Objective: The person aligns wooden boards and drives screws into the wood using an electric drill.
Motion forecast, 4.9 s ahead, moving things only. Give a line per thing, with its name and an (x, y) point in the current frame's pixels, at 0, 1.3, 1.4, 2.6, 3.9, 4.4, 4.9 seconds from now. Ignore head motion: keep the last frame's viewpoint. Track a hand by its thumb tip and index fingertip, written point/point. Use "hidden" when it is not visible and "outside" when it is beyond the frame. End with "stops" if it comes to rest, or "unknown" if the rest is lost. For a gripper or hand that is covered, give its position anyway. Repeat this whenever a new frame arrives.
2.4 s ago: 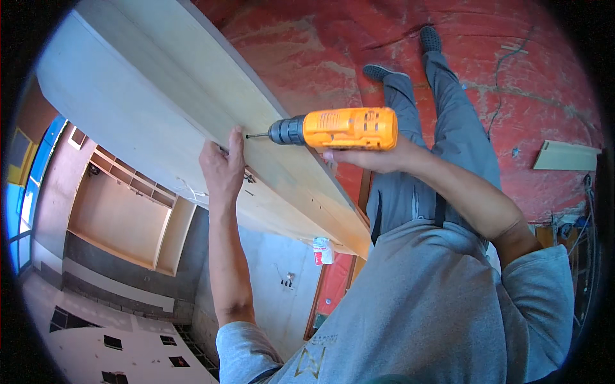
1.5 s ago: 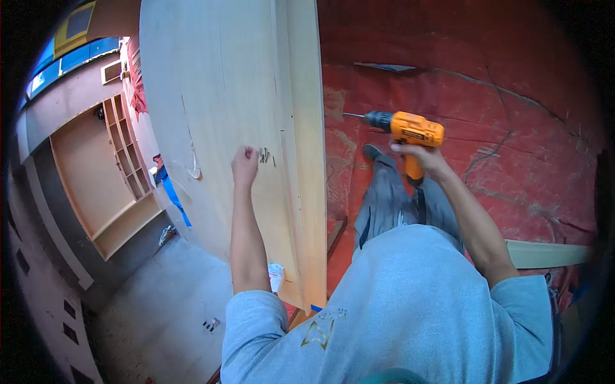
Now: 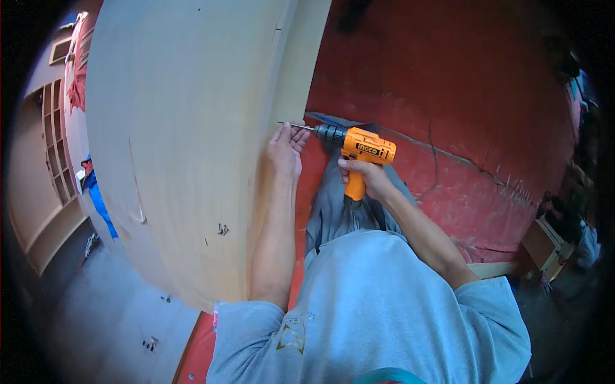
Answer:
orange electric drill: (363, 147) (354, 152) (356, 153) (352, 162) (346, 168) (343, 168) (338, 170)
black screw: (284, 123) (275, 127) (278, 127) (279, 128) (274, 130) stops
left hand: (286, 124)/(295, 122) (267, 130)/(251, 125) (266, 130)/(251, 126) (250, 126)/(247, 127) (270, 124)/(253, 124) (272, 122)/(258, 123) (276, 125)/(262, 124)
right hand: (344, 163)/(344, 160) (337, 168)/(337, 164) (337, 168)/(337, 165) (334, 170)/(331, 173) (327, 175)/(329, 180) (325, 175)/(322, 176) (323, 178)/(318, 172)

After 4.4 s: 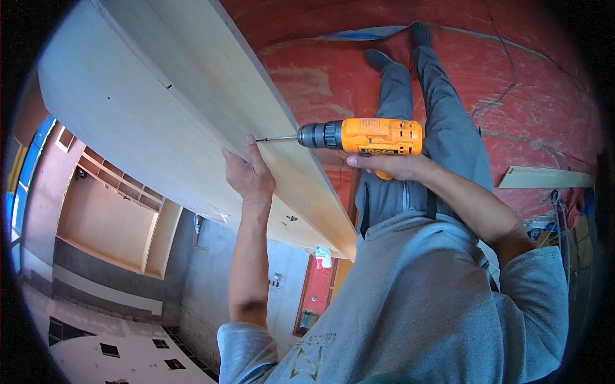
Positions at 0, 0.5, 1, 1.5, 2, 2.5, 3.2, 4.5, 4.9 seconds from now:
orange electric drill: (373, 137) (368, 138) (359, 127) (359, 121) (367, 114) (370, 119) (381, 123) (458, 148) (459, 162)
left hand: (252, 137)/(243, 137) (258, 138)/(248, 137) (254, 133)/(241, 133) (268, 125)/(248, 126) (273, 123)/(257, 129) (276, 126)/(260, 130) (274, 139)/(252, 137) (309, 204)/(298, 202) (303, 206)/(300, 203)
right hand: (348, 164)/(350, 154) (348, 164)/(345, 147) (344, 154)/(337, 129) (341, 149)/(343, 139) (346, 145)/(350, 137) (348, 148)/(354, 137) (363, 158)/(365, 145) (433, 158)/(437, 143) (426, 175)/(437, 154)

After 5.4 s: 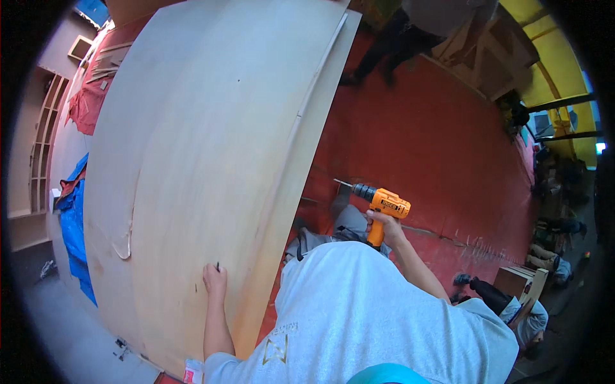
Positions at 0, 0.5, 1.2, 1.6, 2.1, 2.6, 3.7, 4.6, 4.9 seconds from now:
orange electric drill: (386, 204) (382, 202) (384, 204) (382, 200) (385, 199) (384, 201) (378, 202) (375, 206) (374, 206)
bunch of black screws: (218, 267) (242, 161) (279, 130) stops
black screw: hidden hidden hidden (286, 163) (308, 169) (313, 172) (309, 170) (326, 163) (326, 163)
left hand: (221, 268)/(216, 269) (245, 167)/(239, 166) (251, 112)/(250, 112) (285, 163)/(285, 158) (307, 167)/(313, 166) (314, 171)/(319, 173) (314, 170)/(318, 175) (302, 167)/(292, 164) (301, 168)/(293, 162)
right hand: (370, 214)/(371, 213) (367, 212)/(367, 211) (369, 212)/(367, 213) (369, 211)/(361, 209) (371, 209)/(365, 208) (369, 212)/(365, 211) (365, 212)/(360, 211) stops

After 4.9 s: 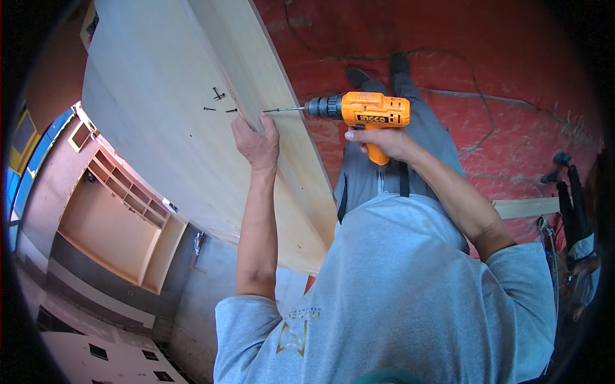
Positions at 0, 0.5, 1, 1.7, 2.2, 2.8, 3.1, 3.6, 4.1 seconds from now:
left hand: (263, 115)/(251, 120) (267, 119)/(267, 113) (262, 108)/(263, 101) (260, 111)/(260, 103) (259, 113)/(223, 105) (262, 113)/(226, 106) (262, 113)/(228, 107) (263, 115)/(230, 105) (266, 120)/(233, 109)

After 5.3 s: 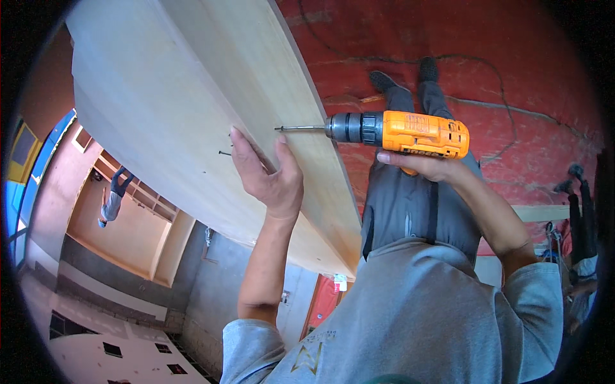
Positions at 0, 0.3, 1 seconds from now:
right hand: (378, 160)/(380, 151) (376, 160)/(377, 146) (377, 177)/(373, 144)

